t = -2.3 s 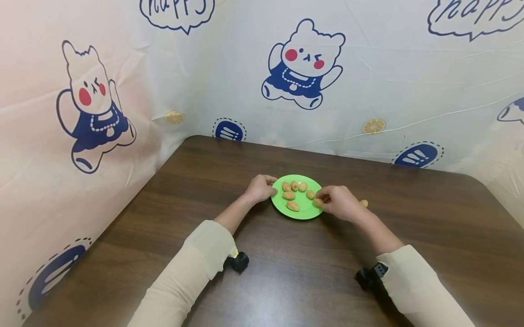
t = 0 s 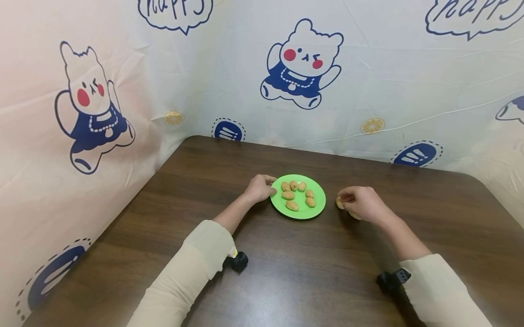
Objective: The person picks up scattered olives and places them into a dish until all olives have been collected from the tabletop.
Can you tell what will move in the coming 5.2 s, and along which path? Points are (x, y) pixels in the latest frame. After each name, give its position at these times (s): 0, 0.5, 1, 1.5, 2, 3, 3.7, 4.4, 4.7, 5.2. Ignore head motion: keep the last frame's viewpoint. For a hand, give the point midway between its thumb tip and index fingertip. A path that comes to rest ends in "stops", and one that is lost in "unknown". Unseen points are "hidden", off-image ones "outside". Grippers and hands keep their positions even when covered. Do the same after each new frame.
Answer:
tan olive: (355, 216) (355, 216) (355, 214) (355, 213) (353, 210) (342, 200) (327, 200) (314, 201) (311, 202) (307, 205)
right hand: (335, 200) (345, 205) (347, 211) (347, 213) (345, 210) (336, 201) (319, 200) (307, 201) (303, 202) (298, 205)

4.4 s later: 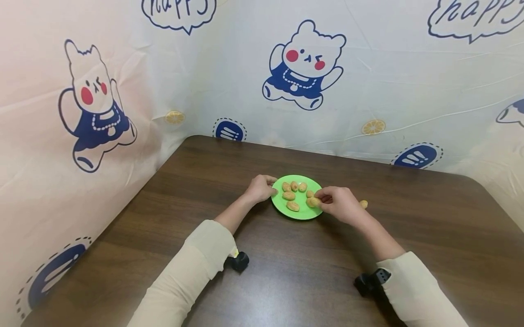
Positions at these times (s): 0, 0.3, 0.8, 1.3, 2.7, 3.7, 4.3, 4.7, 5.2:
tan olive: (315, 202) (313, 203) (308, 205) stops
right hand: (308, 202) (304, 203) (299, 206) (297, 209) (319, 202) (351, 198) (356, 203) (358, 206) (358, 208)

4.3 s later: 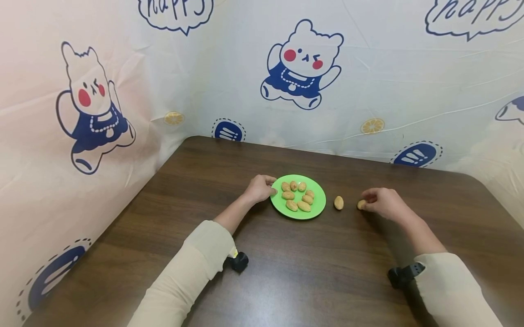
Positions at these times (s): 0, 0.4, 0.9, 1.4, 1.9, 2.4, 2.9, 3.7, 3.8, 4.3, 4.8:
tan olive: (362, 204) (361, 205) (360, 205) (356, 199) (351, 197) (343, 194) (335, 194) (319, 191) (317, 190) (307, 188) (301, 189)
right hand: (355, 203) (357, 206) (357, 207) (352, 202) (347, 198) (340, 197) (332, 196) (313, 191) (312, 191) (303, 190) (295, 191)

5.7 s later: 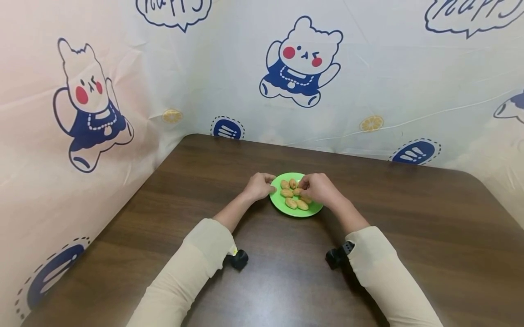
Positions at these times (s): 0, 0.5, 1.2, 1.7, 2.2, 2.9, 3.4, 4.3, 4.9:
tan olive: (337, 203) (337, 203) (337, 203) (337, 203) (338, 201) (338, 200) (336, 199) (333, 192) (326, 191)
right hand: (293, 191) (293, 192) (308, 189) (324, 192) (331, 196) (329, 198) (328, 199) (326, 192) (317, 190)

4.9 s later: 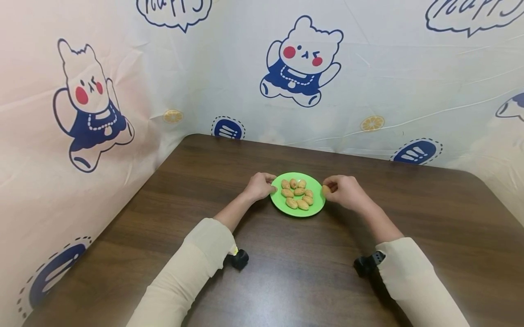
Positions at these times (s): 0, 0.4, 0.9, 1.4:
tan olive: (327, 191) (316, 189) (303, 190) hidden
right hand: (318, 190) (309, 189) (295, 190) unknown

